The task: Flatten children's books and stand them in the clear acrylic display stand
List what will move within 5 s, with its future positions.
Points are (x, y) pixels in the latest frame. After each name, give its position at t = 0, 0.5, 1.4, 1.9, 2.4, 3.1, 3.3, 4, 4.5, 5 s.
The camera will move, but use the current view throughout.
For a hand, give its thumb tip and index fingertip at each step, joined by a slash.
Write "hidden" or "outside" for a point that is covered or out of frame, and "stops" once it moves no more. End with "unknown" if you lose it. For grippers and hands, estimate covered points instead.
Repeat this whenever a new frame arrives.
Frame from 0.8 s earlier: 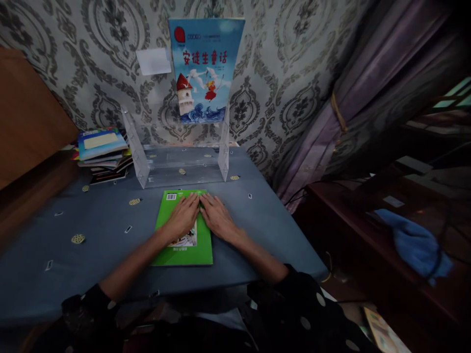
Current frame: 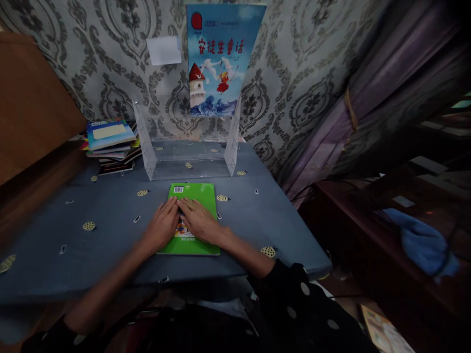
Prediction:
green illustrated children's book: (191, 220) (191, 220) (188, 221) (194, 259) (193, 210) (192, 213) stops
left hand: (177, 214)/(183, 203) (187, 216)/(190, 205) (173, 248)/(176, 224) (162, 297)/(178, 274) (166, 215)/(164, 192) (173, 210)/(171, 198) (175, 205)/(174, 194) (179, 196)/(177, 186) (176, 192)/(178, 184) (176, 192)/(180, 184)
right hand: (180, 216)/(174, 202) (196, 220)/(191, 208) (204, 245)/(198, 226) (230, 293)/(208, 275) (223, 218)/(217, 207) (211, 212)/(207, 204) (207, 211)/(204, 201) (190, 208)/(188, 196) (180, 196)/(176, 187) (180, 195)/(177, 185)

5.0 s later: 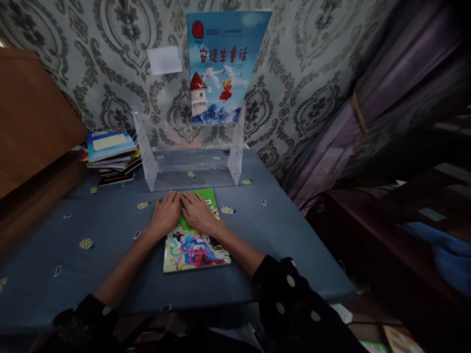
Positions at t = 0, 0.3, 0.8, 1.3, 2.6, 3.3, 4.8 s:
left hand: (178, 204)/(182, 195) (180, 203)/(184, 195) (181, 201)/(186, 193) (192, 199)/(196, 194) (207, 200)/(210, 192) (210, 202)/(214, 192) (211, 205)/(216, 196)
right hand: (182, 208)/(179, 197) (183, 207)/(181, 197) (187, 207)/(186, 198) (195, 206)/(192, 196) (212, 192)/(206, 185) (214, 187)/(208, 184) (219, 195)/(211, 196)

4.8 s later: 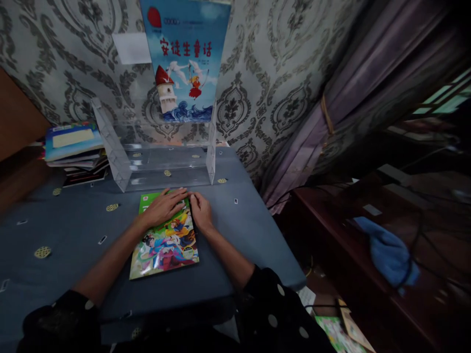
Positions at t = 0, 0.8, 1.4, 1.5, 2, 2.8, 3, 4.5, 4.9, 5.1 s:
left hand: (183, 204)/(190, 195) (183, 212)/(191, 204) (184, 220)/(193, 213) (185, 221)/(194, 214) (186, 228)/(195, 220) (189, 244)/(196, 235) (188, 248)/(197, 238) (178, 284)/(191, 266) (150, 292)/(166, 272) (135, 296)/(151, 275)
right hand: (191, 195)/(184, 195) (191, 209)/(188, 218) (192, 211)/(190, 220) (191, 211)/(190, 221) (194, 220)/(191, 228) (197, 237)/(190, 240) (197, 240)/(190, 242) (186, 269)/(173, 262) (158, 276)/(147, 272) (139, 280)/(136, 279)

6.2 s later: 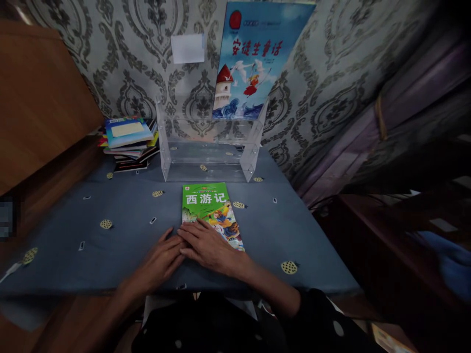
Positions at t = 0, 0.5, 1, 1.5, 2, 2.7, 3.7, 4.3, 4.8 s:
right hand: (179, 252)/(174, 234) (179, 237)/(175, 222) (178, 221)/(174, 210) (179, 204)/(177, 195) (184, 195)/(183, 186) (191, 191)/(189, 183) (205, 194)/(203, 186) (212, 192)/(210, 183) (215, 190)/(211, 183)

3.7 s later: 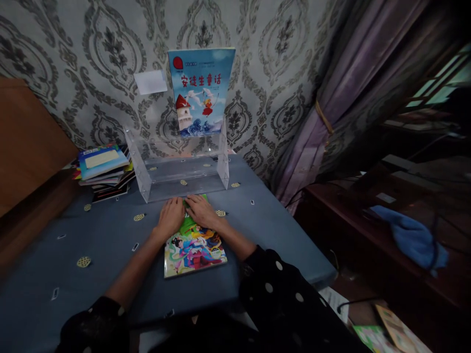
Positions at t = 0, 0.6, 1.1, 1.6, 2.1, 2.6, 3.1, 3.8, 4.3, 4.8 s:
left hand: (183, 206)/(183, 206) (189, 204)/(190, 201) (191, 203)/(193, 201) (190, 204)/(188, 203) (191, 206)/(195, 199) (184, 204)/(182, 205) (188, 210)/(189, 203) (185, 213)/(189, 204) (185, 214)/(194, 205) (189, 213)/(196, 205)
right hand: (186, 209)/(183, 201) (192, 205)/(190, 198) (195, 203)/(191, 197) (196, 210)/(193, 205) (197, 225)/(194, 214) (207, 268)/(197, 246) (189, 224)/(190, 211) (190, 220)/(190, 205) (191, 221)/(192, 205) (195, 222)/(198, 206)

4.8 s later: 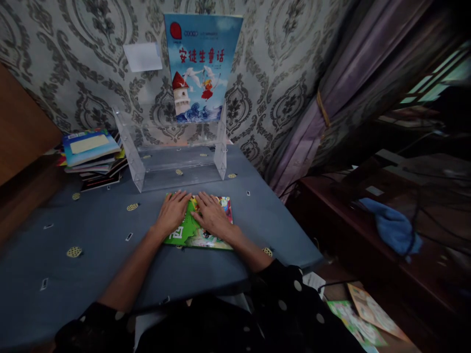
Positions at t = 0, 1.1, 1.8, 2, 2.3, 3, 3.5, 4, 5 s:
green illustrated children's book: (197, 222) (198, 223) (197, 263) (196, 264) (191, 247) (199, 214) (183, 231) stops
left hand: (186, 203)/(192, 195) (187, 204)/(192, 197) (190, 225)/(200, 219) (189, 228)/(200, 220) (167, 220)/(178, 226) (179, 171)/(176, 173) (195, 197)/(198, 192) (183, 211)/(181, 198) (174, 210)/(174, 198)
right hand: (192, 212)/(194, 196) (209, 216)/(211, 200) (220, 294)/(209, 258) (219, 289)/(204, 264) (220, 265)/(207, 249) (232, 219)/(221, 213) (199, 277)/(189, 288) (185, 229)/(177, 223) (176, 207)/(171, 200)

